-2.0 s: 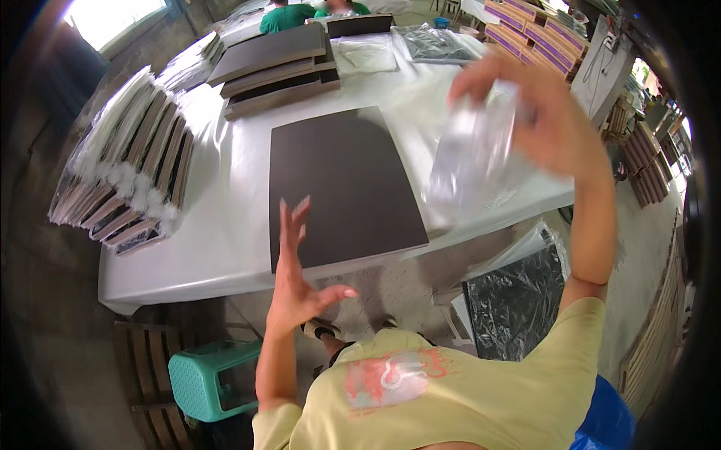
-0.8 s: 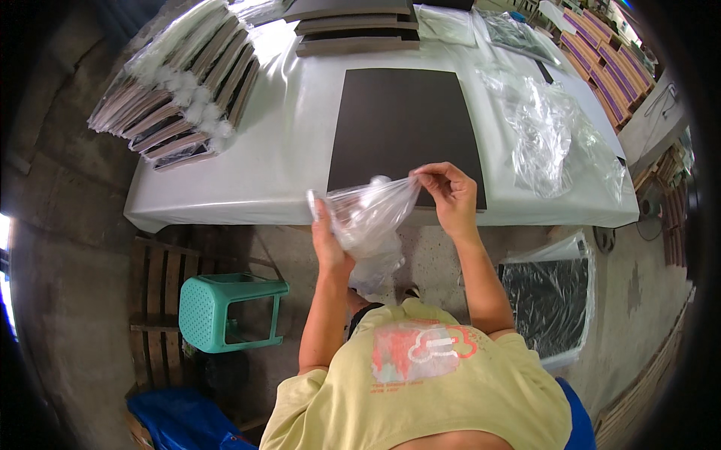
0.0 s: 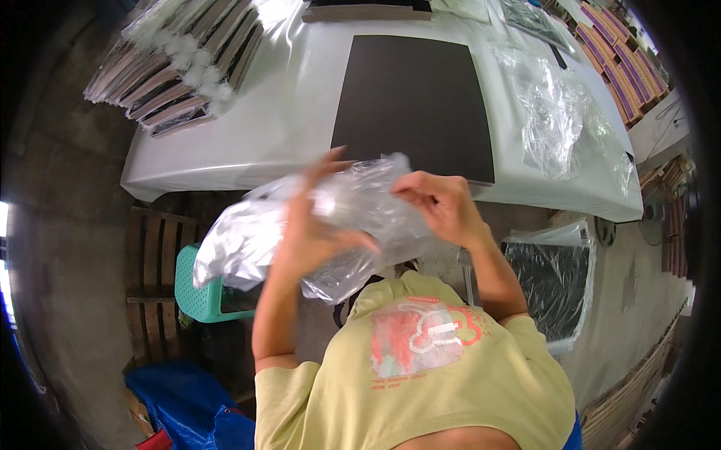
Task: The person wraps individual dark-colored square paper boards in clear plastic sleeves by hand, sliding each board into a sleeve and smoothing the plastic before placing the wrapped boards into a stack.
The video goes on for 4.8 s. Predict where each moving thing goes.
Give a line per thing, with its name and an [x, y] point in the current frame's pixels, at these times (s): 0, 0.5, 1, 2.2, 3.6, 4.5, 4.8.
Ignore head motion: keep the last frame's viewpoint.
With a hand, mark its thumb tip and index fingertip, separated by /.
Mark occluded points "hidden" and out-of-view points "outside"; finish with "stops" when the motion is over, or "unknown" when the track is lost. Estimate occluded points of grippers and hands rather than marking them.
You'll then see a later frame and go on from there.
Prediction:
bunch of clear plastic sleeves: [237, 247] [310, 267] [376, 212] hidden [319, 229] [316, 248] [314, 217]
black and white paper board: [415, 107] [415, 107] [415, 107] [415, 107] [423, 117] [415, 153] [424, 140]
clear plastic sleeve: [332, 225] [371, 222] [474, 245] [429, 236] [405, 191] [405, 222] [425, 138]
left hand: [373, 242]/[337, 155] [280, 167]/[293, 169] [303, 197]/[323, 186] [287, 197]/[297, 194] [308, 195]/[312, 175] [330, 212]/[326, 196] [215, 94]/[255, 80]
right hand: [406, 191]/[400, 185] [473, 226]/[453, 215] [500, 196]/[470, 180] [446, 250]/[432, 228] [492, 201]/[498, 188] [488, 215]/[492, 201] [600, 148]/[596, 135]

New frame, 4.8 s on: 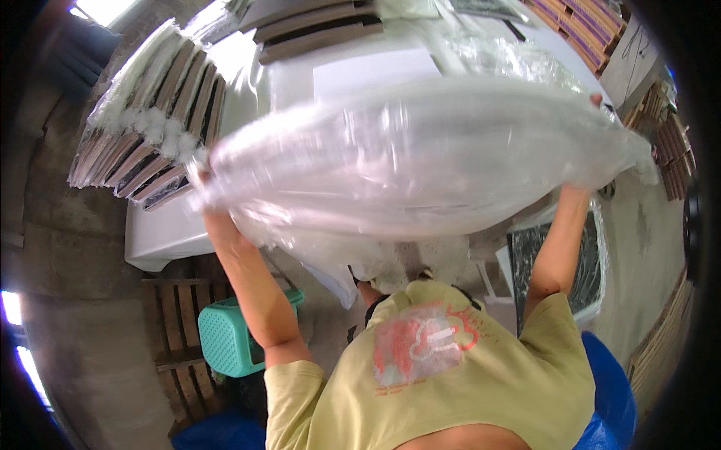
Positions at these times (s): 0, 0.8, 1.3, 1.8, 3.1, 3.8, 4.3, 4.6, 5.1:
bunch of clear plastic sleeves: [321, 270] [313, 262] [330, 298] [342, 322] [365, 268] [366, 253] [357, 246] [339, 266] [379, 257]
black and white paper board: [411, 163] [407, 150] [409, 193] [557, 264] stops
clear plastic sleeve: [411, 157] [385, 74] [403, 153] [557, 264] stops
clear plastic sleeve: hidden hidden hidden hidden hidden hidden [358, 215] [373, 218] [301, 263]
left hand: [193, 172]/[229, 146] [297, 149]/[288, 145] [311, 226]/[304, 229] [320, 317]/[314, 322] [295, 238]/[307, 256] [347, 219]/[349, 212] [318, 214]/[324, 217] [293, 249]/[290, 248] [377, 212]/[368, 195]
right hand: [587, 124]/[580, 111] [493, 133]/[508, 100] [500, 183]/[508, 194] [533, 260]/[538, 254] [551, 285]/[559, 286] [362, 202]/[367, 211] [364, 184]/[367, 191] [391, 171]/[395, 173] [388, 194]/[391, 190]

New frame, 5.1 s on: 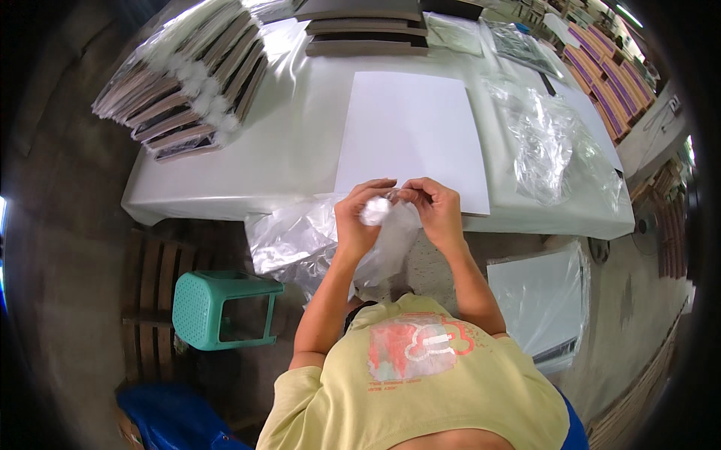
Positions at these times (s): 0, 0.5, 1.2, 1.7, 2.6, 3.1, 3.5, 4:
bunch of clear plastic sleeves: [383, 247] [366, 268] [343, 271] hidden hidden hidden [333, 291] [330, 244]
clear plastic sleeve: [310, 236] [405, 215] [392, 219] [473, 240] [491, 264] [420, 239] [395, 248] [408, 207]
left hand: [391, 206]/[387, 190] [363, 210]/[358, 196] [322, 159]/[338, 162] [341, 266]/[362, 252] [352, 255]/[363, 247] [319, 235]/[336, 214] [304, 220]/[309, 216] [329, 203]/[330, 182]
right hand: [405, 193]/[408, 190] [452, 165]/[448, 186] [458, 259]/[447, 244] [530, 212]/[516, 187] [511, 234]/[513, 201] [539, 258]/[521, 219] [483, 269]/[482, 248] [485, 218]/[492, 202]

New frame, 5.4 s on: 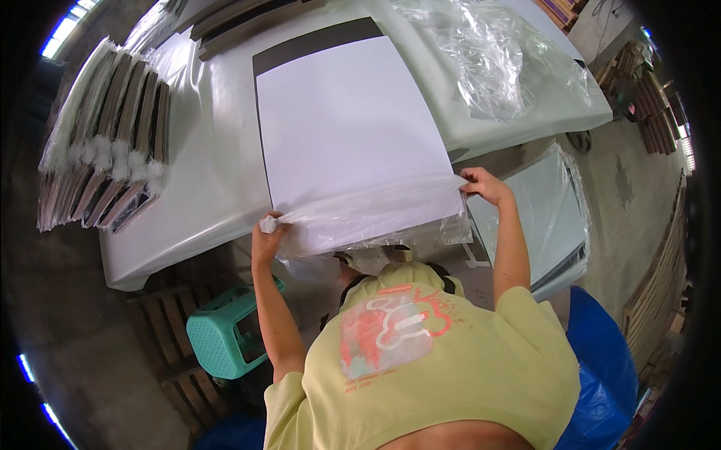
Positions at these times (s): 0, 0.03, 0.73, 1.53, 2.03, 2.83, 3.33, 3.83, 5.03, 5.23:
bunch of clear plastic sleeves: [310, 270] [311, 269] [266, 235] [182, 162] [194, 202] [242, 244] [304, 305] [339, 272] [319, 229] [335, 231]
black and white paper board: [355, 146] [356, 146] [343, 158] outside [309, 12] [369, 176] [374, 182] [460, 128] [530, 240] [530, 240]
clear plastic sleeve: [372, 216] [373, 213] [340, 170] outside outside [365, 157] [371, 175] [460, 128] [530, 240] [530, 240]
left hand: [289, 224]/[284, 219] [290, 224]/[285, 219] [133, 193]/[170, 160] [145, 49]/[122, 53] [213, 97]/[205, 92] [283, 265]/[279, 268] [264, 280]/[270, 281] [321, 287]/[320, 290] [273, 226]/[275, 188] [328, 226]/[311, 197]
right hand: [462, 179]/[460, 173] [463, 179]/[461, 174] [572, 79]/[549, 46] outside outside/[464, 3] [473, 190]/[475, 188] [504, 211]/[502, 208] [521, 238]/[529, 227] [315, 227]/[311, 214] [313, 214]/[304, 205]

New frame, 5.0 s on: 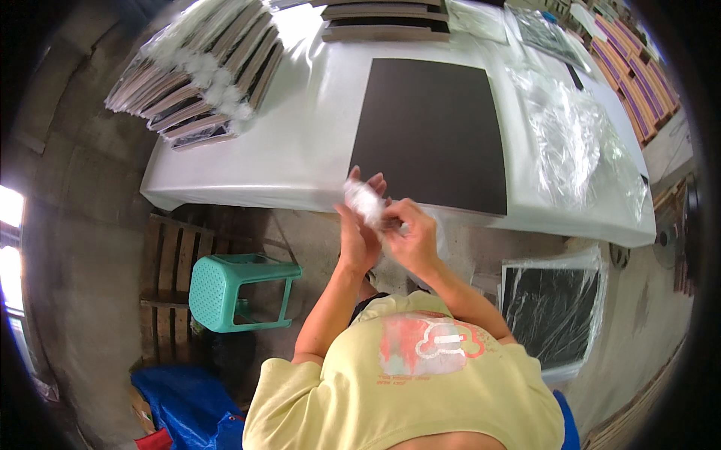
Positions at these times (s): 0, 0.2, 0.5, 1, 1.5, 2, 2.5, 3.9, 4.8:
bunch of clear plastic sleeves: [389, 225] [398, 234] [374, 235] [384, 239] [396, 238] [405, 222] [355, 249] [334, 273] [327, 285]
clear plastic sleeve: hidden hidden hidden [402, 211] [402, 203] [410, 197] [382, 205] [436, 248] [444, 236]
left hand: [355, 203]/[365, 175] [397, 226]/[388, 198] [339, 207]/[371, 195] [352, 197]/[361, 209] [394, 197]/[388, 194] [412, 195]/[403, 189] [253, 198]/[257, 202] [335, 270]/[343, 258] [316, 228]/[331, 210]
right hand: [386, 222]/[388, 209] [386, 211]/[382, 200] [372, 228]/[370, 208] [419, 192]/[420, 198] [417, 197]/[420, 183] [423, 174]/[430, 151] [484, 181]/[485, 161] [571, 175]/[551, 176] [578, 213]/[561, 234]

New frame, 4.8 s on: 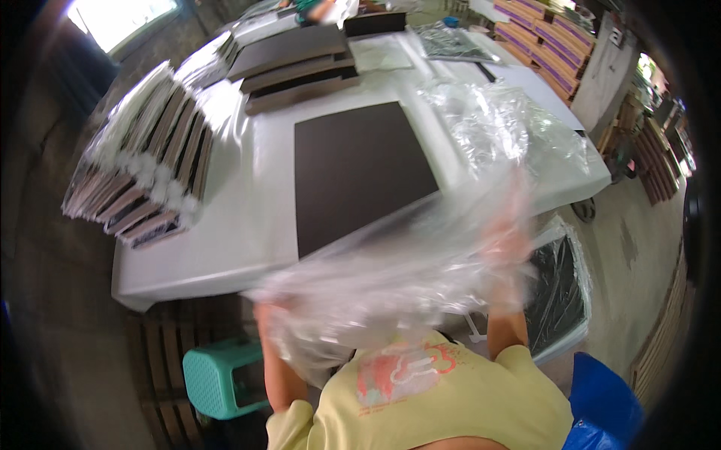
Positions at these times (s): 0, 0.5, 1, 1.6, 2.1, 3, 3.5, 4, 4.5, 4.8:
bunch of clear plastic sleeves: [310, 349] [343, 299] [323, 345] [314, 312] [333, 334] [300, 311] [322, 274] [296, 321] [318, 345] [313, 357]
black and white paper board: [360, 174] [360, 174] [360, 174] [361, 172] [363, 211] [375, 215] [339, 103] [385, 236] [383, 247] [383, 249]
clear plastic sleeve: [400, 276] [469, 276] [382, 278] [385, 253] [399, 290] [374, 215] [331, 67] [368, 184] [370, 195] [383, 236]
left hand: [284, 300]/[293, 280] [340, 322]/[357, 304] [293, 300]/[290, 285] [311, 266]/[306, 250] [320, 304]/[315, 304] [185, 235]/[200, 213] [268, 160]/[257, 160] [290, 221]/[284, 228] [301, 266]/[293, 257] [304, 329]/[300, 320]
right hand: [522, 205]/[511, 233] [555, 235]/[542, 217] [488, 239]/[483, 235] [464, 232]/[462, 213] [483, 269]/[480, 255] [540, 158]/[531, 152] [437, 142]/[466, 94] [417, 214]/[417, 187] [471, 205]/[470, 201] [490, 285]/[487, 272]

